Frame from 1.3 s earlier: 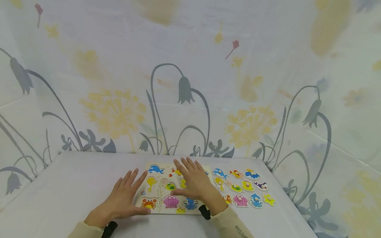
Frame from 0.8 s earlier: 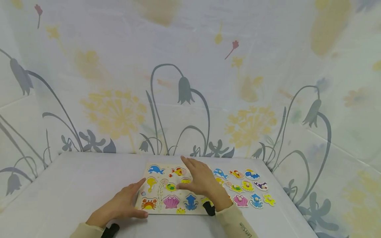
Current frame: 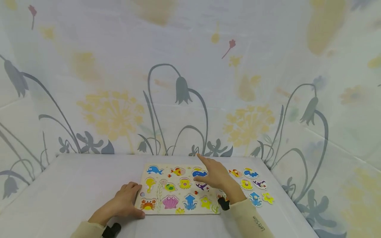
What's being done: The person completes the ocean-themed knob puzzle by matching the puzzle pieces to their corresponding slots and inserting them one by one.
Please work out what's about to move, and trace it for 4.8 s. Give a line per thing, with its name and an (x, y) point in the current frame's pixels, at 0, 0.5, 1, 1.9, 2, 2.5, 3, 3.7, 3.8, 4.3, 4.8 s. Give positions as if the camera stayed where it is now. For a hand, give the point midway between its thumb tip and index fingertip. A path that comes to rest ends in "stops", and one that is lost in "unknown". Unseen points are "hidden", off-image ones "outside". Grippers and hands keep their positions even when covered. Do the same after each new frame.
light blue dolphin puzzle piece: (218, 172) (218, 172) (218, 172) (218, 173) (217, 172) (211, 169) (198, 167) (178, 169) (174, 169) (161, 169) (153, 168)
right hand: (197, 166) (216, 165) (219, 169) (218, 171) (218, 171) (213, 167) (199, 167) (180, 168) (178, 168) (164, 169) (158, 167)

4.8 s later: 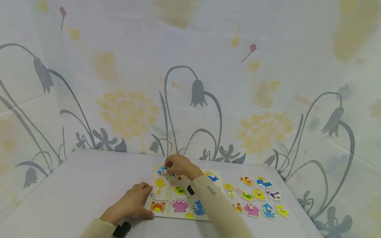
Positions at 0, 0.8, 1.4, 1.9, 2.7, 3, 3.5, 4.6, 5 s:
right hand: (169, 169) (166, 169) (166, 170) (166, 169) (193, 173) (205, 173) (220, 178) (244, 181) (246, 180)

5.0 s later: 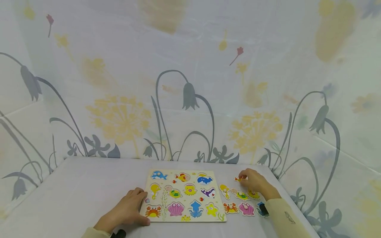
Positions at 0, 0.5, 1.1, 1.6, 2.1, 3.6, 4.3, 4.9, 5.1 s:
red and yellow fish puzzle piece: (240, 180) (240, 180) (238, 180) (230, 177) (215, 173) (181, 176) stops
right hand: (241, 180) (240, 180) (240, 180) (231, 176) (216, 173) (184, 174) stops

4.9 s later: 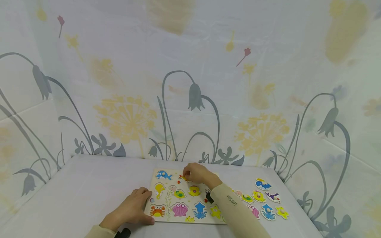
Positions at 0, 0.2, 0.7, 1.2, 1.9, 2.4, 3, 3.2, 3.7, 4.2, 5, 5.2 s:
right hand: (186, 176) (187, 177) (187, 177) (186, 177) (204, 176) (224, 179) (246, 179) (253, 179) (260, 182) stops

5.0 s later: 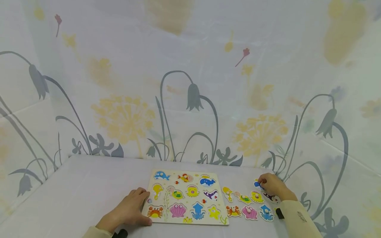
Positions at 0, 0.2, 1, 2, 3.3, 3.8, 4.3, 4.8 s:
dark blue whale puzzle piece: (260, 184) (258, 184) (240, 180) (215, 179) (206, 182) stops
right hand: (261, 184) (260, 183) (241, 179) (217, 177) (207, 180) stops

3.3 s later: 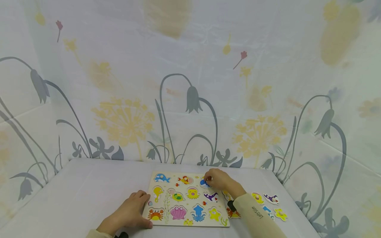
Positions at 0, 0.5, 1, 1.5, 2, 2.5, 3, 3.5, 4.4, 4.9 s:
right hand: (207, 182) (206, 182) (206, 182) (206, 182) (214, 179) (223, 185) (226, 191) stops

